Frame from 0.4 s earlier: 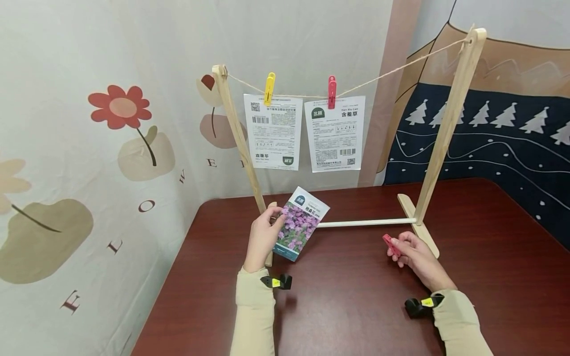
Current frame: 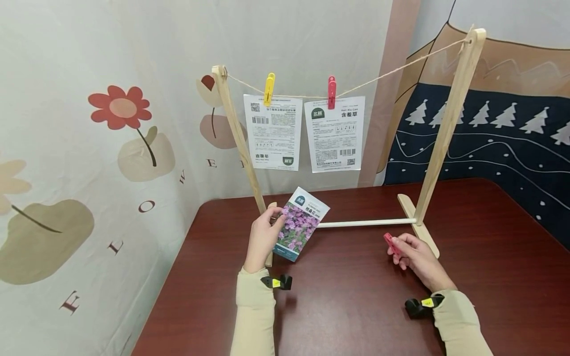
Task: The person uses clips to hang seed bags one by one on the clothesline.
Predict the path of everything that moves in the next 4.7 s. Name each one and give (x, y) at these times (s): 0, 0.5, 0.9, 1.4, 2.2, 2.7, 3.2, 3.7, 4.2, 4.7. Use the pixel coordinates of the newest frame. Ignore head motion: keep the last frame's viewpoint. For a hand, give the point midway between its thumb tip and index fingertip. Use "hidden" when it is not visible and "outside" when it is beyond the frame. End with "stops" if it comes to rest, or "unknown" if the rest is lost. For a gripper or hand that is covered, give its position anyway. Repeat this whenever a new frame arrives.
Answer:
purple flower seed packet: (299, 223) (300, 224) (306, 226) (322, 226) (325, 232) (327, 229) (345, 229) (349, 215) (360, 206) (364, 192)
red clothespin: (393, 245) (393, 234) (392, 233) (388, 236) (388, 239) (391, 240) (399, 225) (403, 208) (407, 191) (410, 174)
left hand: (277, 214) (278, 214) (280, 216) (293, 218) (304, 231) (309, 236) (320, 232) (322, 227) (333, 221) (337, 207)
right hand: (388, 245) (390, 239) (390, 237) (389, 239) (388, 239) (391, 239) (400, 227) (405, 208) (409, 193) (410, 175)

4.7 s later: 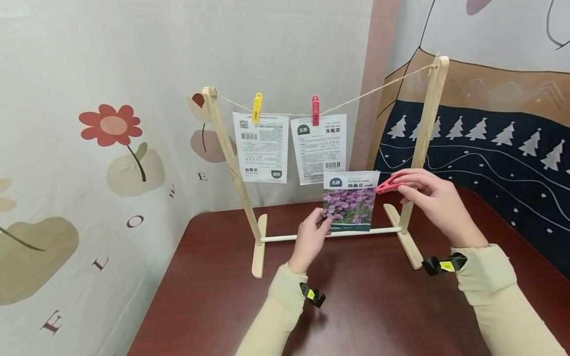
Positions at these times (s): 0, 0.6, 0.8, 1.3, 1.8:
purple flower seed packet: (349, 202) (360, 176) (361, 170) (377, 160) (383, 146)
red clothespin: (390, 185) (396, 154) (397, 145) (399, 123) (402, 98)
left hand: (325, 217) (334, 195) (337, 189) (348, 180) (358, 169)
right hand: (390, 185) (395, 152) (397, 141) (399, 117) (401, 94)

